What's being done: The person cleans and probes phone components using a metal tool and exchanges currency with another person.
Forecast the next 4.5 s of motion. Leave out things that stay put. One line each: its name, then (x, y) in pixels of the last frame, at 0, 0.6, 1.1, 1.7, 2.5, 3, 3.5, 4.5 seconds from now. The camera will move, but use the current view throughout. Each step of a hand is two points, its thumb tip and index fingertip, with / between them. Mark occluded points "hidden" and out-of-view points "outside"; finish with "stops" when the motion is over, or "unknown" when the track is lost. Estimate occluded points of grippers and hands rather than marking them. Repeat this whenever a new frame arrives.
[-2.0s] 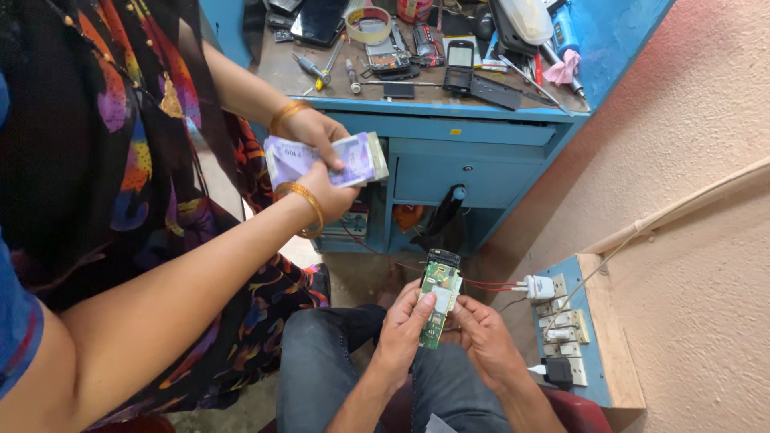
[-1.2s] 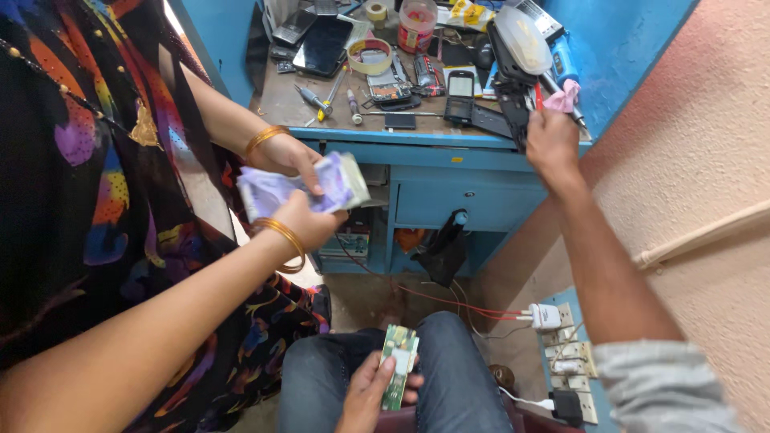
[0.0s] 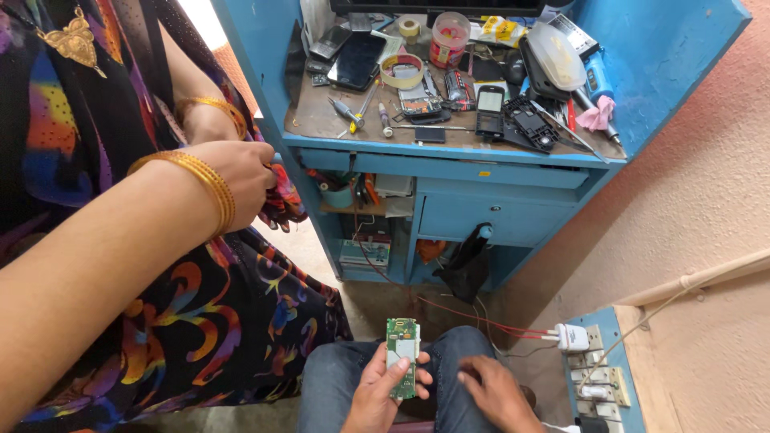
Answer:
green phone circuit board: (402, 356) (428, 329) (352, 179) (330, 128) (333, 135) stops
black smartphone: (357, 60) (357, 60) (357, 60) (357, 60) (365, 67) (359, 35) (455, 315) (495, 372)
left hand: (401, 361)/(410, 345) (424, 339)/(430, 337) (340, 189)/(348, 186) (327, 126)/(304, 128) (366, 84)/(330, 65) (350, 49)/(345, 54) (447, 339)/(441, 335) (514, 418)/(492, 374)
right hand: (462, 371)/(464, 359) (435, 314)/(427, 323) (459, 344)/(459, 332) (459, 371)/(460, 366) (450, 365)/(454, 361) (461, 365)/(463, 363) (489, 344)/(472, 330) (502, 359)/(474, 354)

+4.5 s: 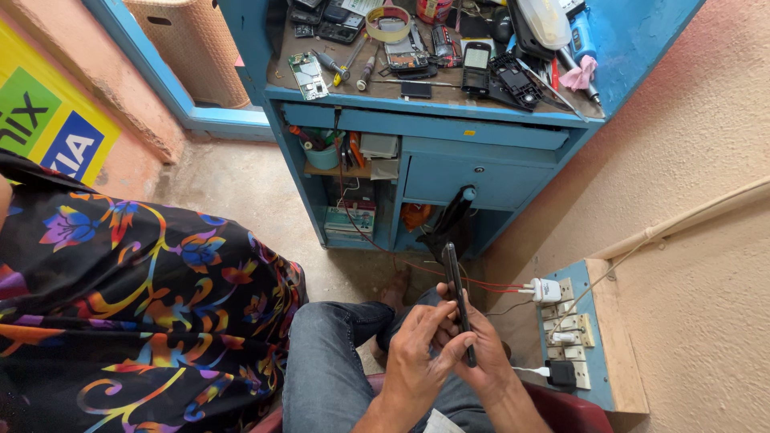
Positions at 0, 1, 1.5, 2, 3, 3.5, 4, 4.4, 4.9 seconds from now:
black smartphone: (458, 303) (437, 310) (368, 316) (357, 322) (413, 253) (414, 253) (412, 255) (412, 255) (403, 253)
left hand: (473, 341)/(455, 303) (437, 303)/(440, 302) (362, 313)/(372, 302) (360, 337)/(364, 313) (427, 274)/(401, 240) (427, 276)/(398, 242) (429, 276)/(394, 244) (430, 273)/(391, 243) (422, 270)/(377, 236)
right hand: (466, 295)/(440, 291) (451, 314)/(430, 312) (432, 222)/(435, 222) (422, 222)/(423, 227) (444, 249)/(440, 237) (431, 236)/(432, 231) (429, 234)/(431, 231) (427, 236)/(430, 233) (419, 239)/(424, 238)

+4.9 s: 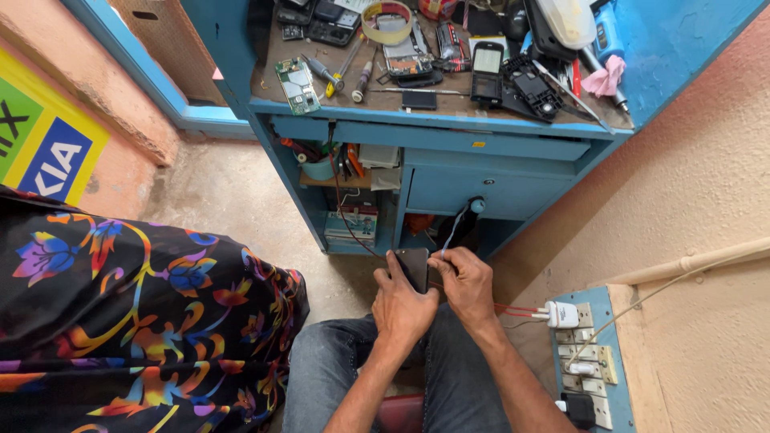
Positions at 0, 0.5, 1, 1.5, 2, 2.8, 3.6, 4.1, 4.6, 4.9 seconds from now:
black smartphone: (413, 272) (423, 279) (442, 278) (438, 263) (424, 178) (436, 127) (392, 301) (385, 339) (380, 342) (406, 328)
small SIM card tray: hidden hidden (412, 252) (405, 235) (389, 145) (336, 49) stops
long metal pry tool: (571, 96) (571, 96) (571, 96) (571, 96) (571, 96) (571, 96) (571, 96) (570, 87) (607, 66) (616, 148)
left hand: (433, 289)/(384, 251) (426, 272)/(434, 260) (413, 249)/(417, 248) (403, 227)/(407, 237) (388, 142)/(391, 149) (302, 35)/(298, 38) (405, 291)/(392, 265) (398, 331)/(391, 301) (392, 335)/(386, 303) (428, 332)/(402, 287)
right hand: (430, 257)/(435, 255) (460, 267)/(473, 248) (455, 287)/(439, 279) (448, 275)/(440, 267) (433, 182)/(424, 180) (448, 130)/(434, 130) (527, 187)/(527, 183) (604, 113)/(601, 118) (601, 114)/(609, 108) (571, 174)/(567, 177)

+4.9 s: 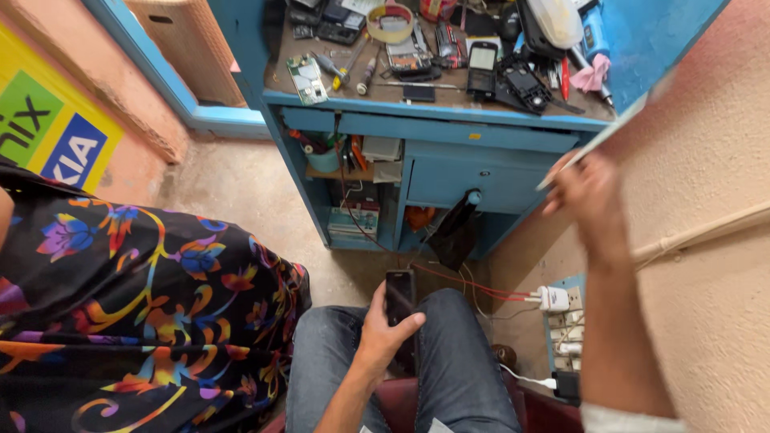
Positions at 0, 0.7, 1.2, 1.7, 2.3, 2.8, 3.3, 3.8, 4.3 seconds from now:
black smartphone: (401, 315) (429, 328) (427, 334) (426, 337) (423, 338) (414, 336) (396, 318) (400, 312) (399, 311)
long metal pry tool: (596, 142) (533, 341) (528, 332) (525, 337) (520, 344) (507, 354) (497, 362) (520, 356) (493, 333)
left hand: (421, 318)/(397, 277) (448, 324)/(421, 283) (458, 345)/(411, 283) (456, 339)/(409, 289) (437, 324)/(402, 285) (436, 320)/(397, 287) (411, 297)/(379, 271) (392, 285)/(392, 261) (399, 290)/(377, 258)
right hand: (554, 167)/(551, 170) (480, 329)/(474, 321) (468, 313)/(464, 302) (460, 313)/(457, 310) (454, 328)/(452, 328) (446, 347)/(448, 349) (438, 368)/(442, 374) (452, 341)/(449, 332) (427, 315)/(425, 305)

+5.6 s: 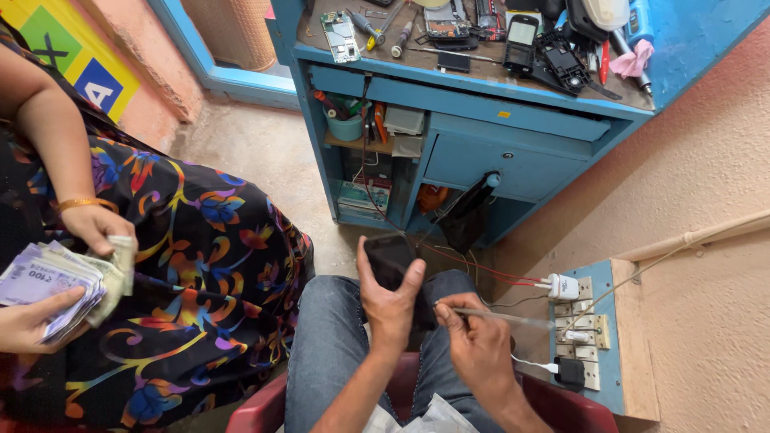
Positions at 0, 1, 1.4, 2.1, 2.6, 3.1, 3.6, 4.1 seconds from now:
black smartphone: (398, 275) (399, 274) (396, 278) (372, 278) (336, 351) (339, 350) stops
long metal pry tool: (503, 318) (498, 317) (498, 301) (489, 319) (369, 211) (433, 182) (487, 157) (477, 176)
pale green banknotes: (120, 262) (120, 262) (120, 262) (120, 262) (342, 191) (363, 185) (479, 175) (479, 196)
left hand: (425, 264)/(365, 235) (419, 261)/(375, 225) (421, 267)/(366, 231) (390, 265)/(347, 241) (349, 333)/(316, 306) (351, 333)/(316, 307) (352, 340)/(320, 311) (357, 342)/(322, 312)
right hand: (439, 309)/(443, 308) (433, 293)/(436, 286) (433, 297)/(435, 296) (433, 296)/(430, 283) (363, 217)/(356, 224) (377, 191)/(376, 199) (485, 179)/(489, 177) (488, 194)/(487, 189)

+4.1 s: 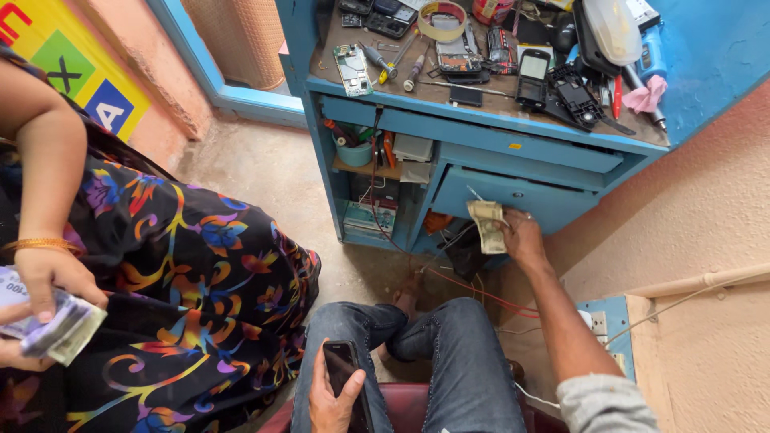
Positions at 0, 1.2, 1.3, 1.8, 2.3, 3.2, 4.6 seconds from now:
black smartphone: (346, 382) (353, 380) (359, 378) (383, 365) (418, 314) (408, 304) (396, 304)
long metal pry tool: (485, 203) (560, 198) (555, 208) (536, 271) (510, 378) (505, 423) (505, 416)
pale green banknotes: (487, 226) (520, 196) (520, 196) hidden hidden hidden hidden
blue wooden drawer with knob: (514, 204) (516, 226) stops
left hand: (361, 375)/(326, 341) (368, 374)/(335, 338) (374, 371)/(343, 336) (384, 345)/(371, 317) (412, 287)/(415, 276) (394, 281)/(392, 268) (371, 283)/(388, 287)
right hand: (497, 222)/(496, 217) (578, 224)/(566, 213) (563, 236)/(551, 227) (527, 289)/(507, 307) (479, 362)/(485, 358) (458, 374)/(458, 357) (458, 372)/(450, 355)

